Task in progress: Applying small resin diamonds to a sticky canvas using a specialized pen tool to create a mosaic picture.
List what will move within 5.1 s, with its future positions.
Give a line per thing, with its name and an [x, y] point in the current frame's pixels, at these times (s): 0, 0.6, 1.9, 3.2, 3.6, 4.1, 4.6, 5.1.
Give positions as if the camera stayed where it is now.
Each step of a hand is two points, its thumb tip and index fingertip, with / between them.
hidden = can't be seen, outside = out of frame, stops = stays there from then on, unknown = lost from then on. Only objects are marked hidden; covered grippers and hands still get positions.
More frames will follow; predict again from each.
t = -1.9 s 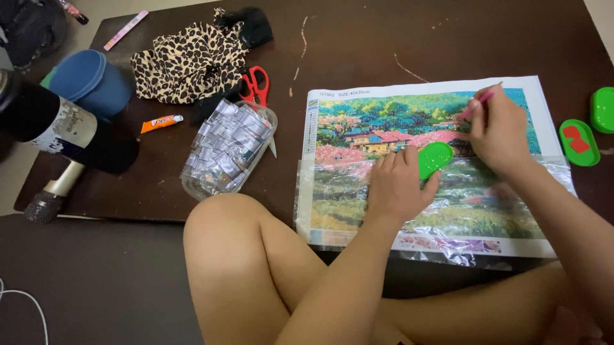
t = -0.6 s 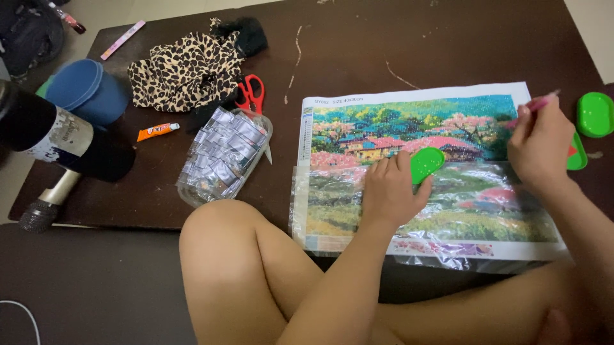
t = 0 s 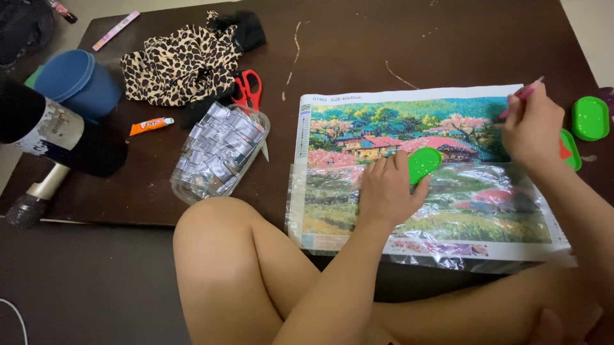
pink diamond painting pen: [521, 97] [502, 101] [545, 116] [503, 150] [517, 139] [474, 114] [490, 88] [473, 89]
right hand: [515, 98]/[520, 100] [497, 104]/[500, 104] [539, 118]/[543, 118] [490, 168]/[490, 141] [501, 153]/[505, 129] [463, 124]/[458, 111] [483, 84]/[482, 99] [465, 84]/[469, 91]

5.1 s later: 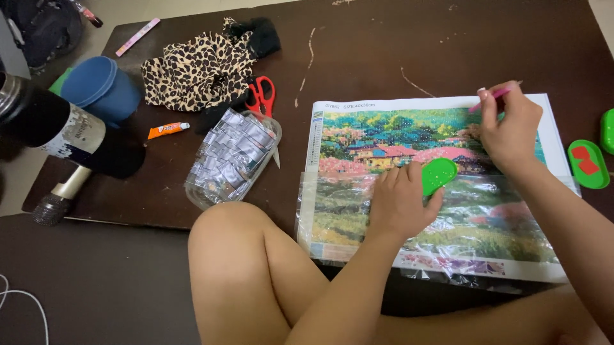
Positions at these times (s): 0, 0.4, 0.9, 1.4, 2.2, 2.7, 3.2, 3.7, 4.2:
pink diamond painting pen: [493, 97] [478, 106] [492, 109] [547, 111] [416, 113] [411, 111] [494, 111] [558, 111] [568, 140]
right hand: [485, 92]/[489, 98] [469, 107]/[472, 103] [483, 110]/[485, 104] [538, 109]/[544, 107] [405, 113]/[400, 110] [400, 113]/[396, 108] [483, 115]/[482, 111] [549, 114]/[552, 108] [560, 144]/[562, 139]

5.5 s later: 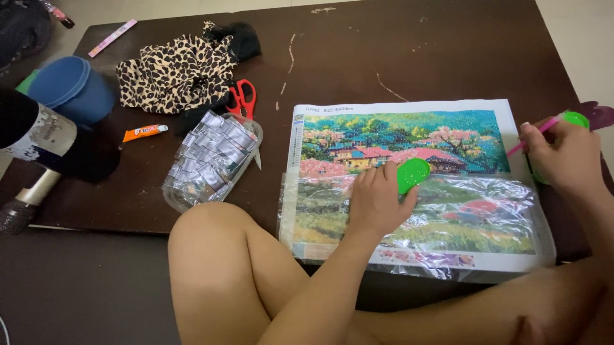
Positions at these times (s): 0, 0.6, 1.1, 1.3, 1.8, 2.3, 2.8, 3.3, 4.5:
pink diamond painting pen: [533, 135] [530, 115] [527, 118] [531, 119] [531, 120] [529, 118] [537, 117] [509, 133] [489, 212]
green oval diamond tray: [411, 174] [410, 173] [410, 173] [411, 173] [411, 173] [411, 173] [411, 173] [411, 172] [419, 186]
left hand: [413, 186]/[395, 173] [413, 186]/[395, 173] [414, 186]/[394, 173] [413, 187]/[394, 171] [414, 187]/[395, 171] [413, 186]/[396, 173] [414, 187]/[396, 173] [414, 185]/[395, 170] [417, 204]/[393, 194]
right hand: [530, 128]/[538, 139] [528, 111]/[534, 118] [523, 114]/[526, 121] [528, 114]/[530, 121] [527, 115]/[530, 122] [526, 113]/[529, 120] [534, 110]/[534, 118] [501, 132]/[495, 132] [480, 225]/[477, 202]

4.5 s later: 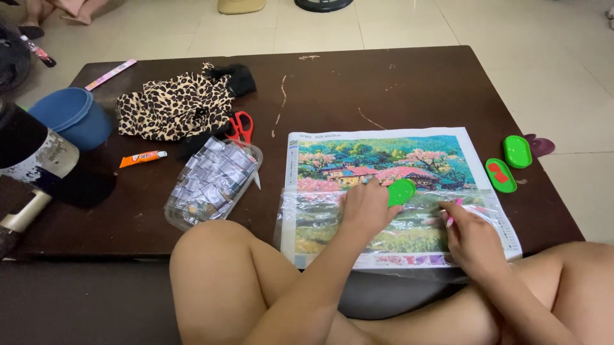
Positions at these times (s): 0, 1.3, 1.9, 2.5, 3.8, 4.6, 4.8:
pink diamond painting pen: [454, 213] [375, 166] [297, 162] [304, 149] [334, 137] [369, 148] [438, 176]
green oval diamond tray: [398, 193] [263, 177] [260, 180] [260, 185] stops
left hand: [398, 209]/[377, 203] [269, 184]/[265, 175] [304, 196]/[271, 161] [311, 197]/[274, 164] [313, 194]/[277, 161] [319, 199]/[290, 159] [334, 202]/[316, 169]
right hand: [449, 224]/[444, 206] [363, 164]/[361, 164] [292, 159]/[296, 164] [296, 150]/[300, 153] [327, 132]/[326, 134] [364, 146]/[360, 150] [433, 174]/[432, 177]

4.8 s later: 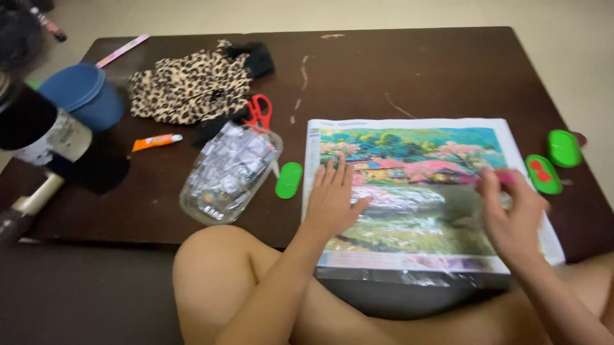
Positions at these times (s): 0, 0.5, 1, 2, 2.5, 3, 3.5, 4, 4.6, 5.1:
pink diamond painting pen: [494, 178] [586, 240] [577, 243] [551, 248] [555, 239] [416, 191] [409, 192] [403, 158] [378, 156] [381, 157]
green oval diamond tray: [289, 180] [304, 171] [291, 178] [377, 208] [370, 203] [368, 203] stops
left hand: [368, 200]/[348, 163] [311, 174]/[294, 156] [299, 187]/[277, 190] [373, 224]/[366, 205] [369, 218]/[364, 193] [367, 221]/[360, 198] stops
right hand: [488, 175]/[486, 178] [581, 233]/[576, 235] [575, 238]/[595, 231] [545, 253]/[549, 227] [528, 236]/[518, 230] [396, 192]/[391, 196] [392, 192]/[390, 198] [386, 158]/[382, 163] [364, 158]/[362, 161] [365, 158]/[362, 159]

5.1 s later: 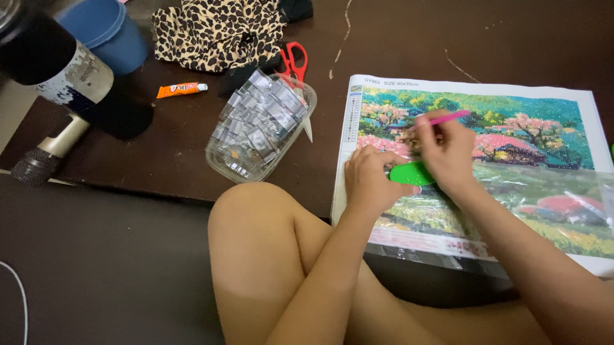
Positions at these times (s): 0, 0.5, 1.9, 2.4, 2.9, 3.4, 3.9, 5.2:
pink diamond painting pen: [438, 120] [427, 146] [557, 229] [562, 236] [573, 244] [557, 239] [604, 231] outside
green oval diamond tray: [413, 174] [410, 174] [416, 174] [464, 182] [512, 187] [513, 188] [511, 200] [541, 209]
clear plastic cover film: [470, 217] [470, 217] [482, 212] [478, 220] [477, 230] [474, 227] [459, 226] [467, 251]
left hand: [412, 190]/[404, 166] [413, 191]/[406, 166] [415, 193]/[404, 167] [466, 199]/[453, 174] [514, 204]/[500, 178] [514, 204]/[501, 178] [509, 217]/[500, 189] [540, 228]/[527, 196]
right hand: [419, 121]/[415, 122] [414, 138]/[414, 140] [547, 234]/[535, 204] [555, 236]/[540, 212] [571, 244]/[549, 219] [554, 247]/[538, 220] [592, 231]/[613, 205] outside

